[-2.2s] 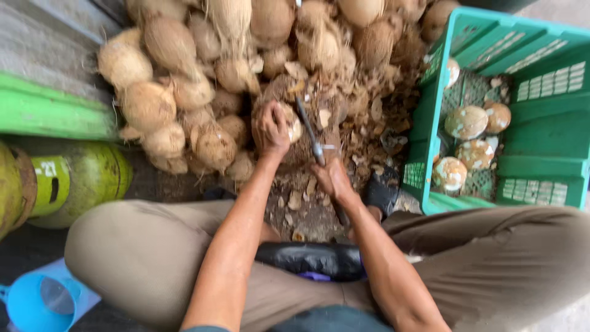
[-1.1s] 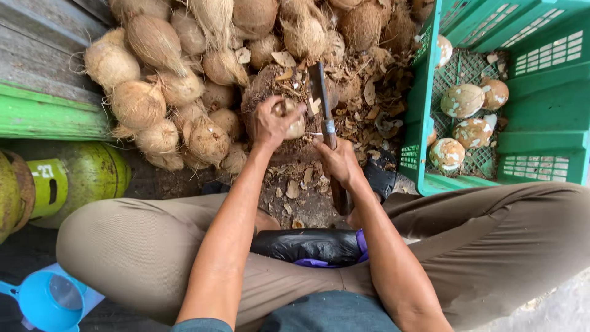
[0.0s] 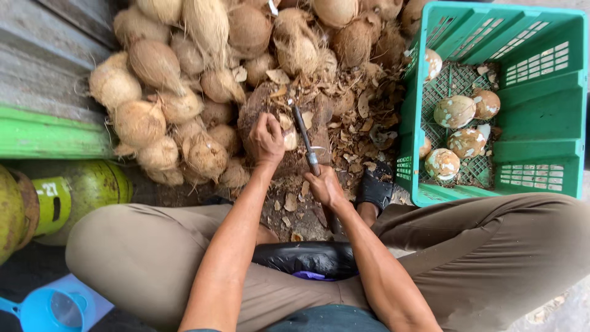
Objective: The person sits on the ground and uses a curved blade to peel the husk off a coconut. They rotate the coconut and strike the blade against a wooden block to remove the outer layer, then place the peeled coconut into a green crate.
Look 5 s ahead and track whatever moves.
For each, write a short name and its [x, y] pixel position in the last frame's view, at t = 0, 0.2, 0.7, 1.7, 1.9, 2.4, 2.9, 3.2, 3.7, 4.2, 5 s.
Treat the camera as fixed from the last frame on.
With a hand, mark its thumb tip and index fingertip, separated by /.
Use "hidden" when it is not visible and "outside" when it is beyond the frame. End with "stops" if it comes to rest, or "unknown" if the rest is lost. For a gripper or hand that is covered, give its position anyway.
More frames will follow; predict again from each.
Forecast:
partly peeled coconut half: [281, 133] [282, 132] [276, 133] [277, 139] [278, 127] [278, 146] [282, 134] [281, 138] stops
curved blade with wooden handle: [312, 158] [313, 156] [310, 157] [307, 158] [307, 148] [322, 152] [313, 154] [309, 163] [312, 157] [306, 155] [321, 148]
left hand: [274, 113]/[277, 121] [270, 120]/[273, 127] [257, 115]/[266, 131] [261, 114]/[266, 130] [261, 116]/[263, 134] [294, 140]/[266, 127] [275, 119]/[277, 123] [276, 126]/[274, 127] [267, 126]/[271, 124] [266, 122]/[267, 119] [294, 143]/[262, 120]

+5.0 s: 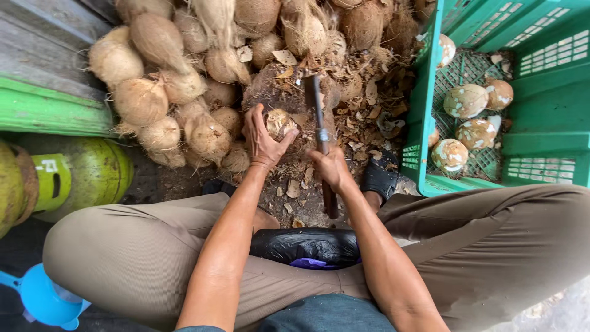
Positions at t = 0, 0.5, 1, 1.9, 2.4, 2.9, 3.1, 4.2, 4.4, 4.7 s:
partly peeled coconut half: [278, 125] [278, 122] [281, 113] [283, 116] [280, 117] [278, 113] [278, 112] [284, 116] stops
curved blade with wooden handle: [323, 136] [314, 141] [318, 137] [317, 137] [318, 135] [314, 135] [315, 133] [316, 142] [313, 143] [318, 139]
left hand: [295, 131]/[262, 106] [280, 109]/[269, 97] [274, 89]/[262, 90] [277, 96]/[271, 104] [272, 94]/[267, 104] [272, 94]/[257, 95] [267, 92]/[257, 98] [277, 96]/[269, 104] stops

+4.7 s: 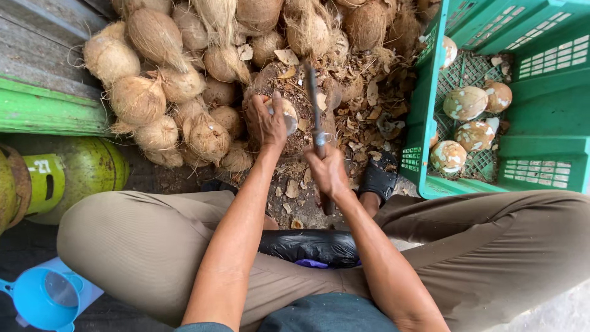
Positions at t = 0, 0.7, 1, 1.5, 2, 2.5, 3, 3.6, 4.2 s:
partly peeled coconut half: [283, 116] [274, 119] [279, 117] [277, 124] [276, 119] [274, 117] [274, 119] stops
curved blade with wooden handle: [319, 139] [311, 141] [309, 141] [311, 147] [313, 142] [303, 139] [305, 140] [312, 143] [316, 133]
left hand: [278, 97]/[269, 104] [265, 117]/[256, 105] [264, 117]/[260, 107] [263, 116]/[260, 105] [260, 112]/[259, 108] [257, 115]/[259, 103] [262, 119]/[260, 103] [258, 117]/[258, 103] [256, 115]/[256, 110]

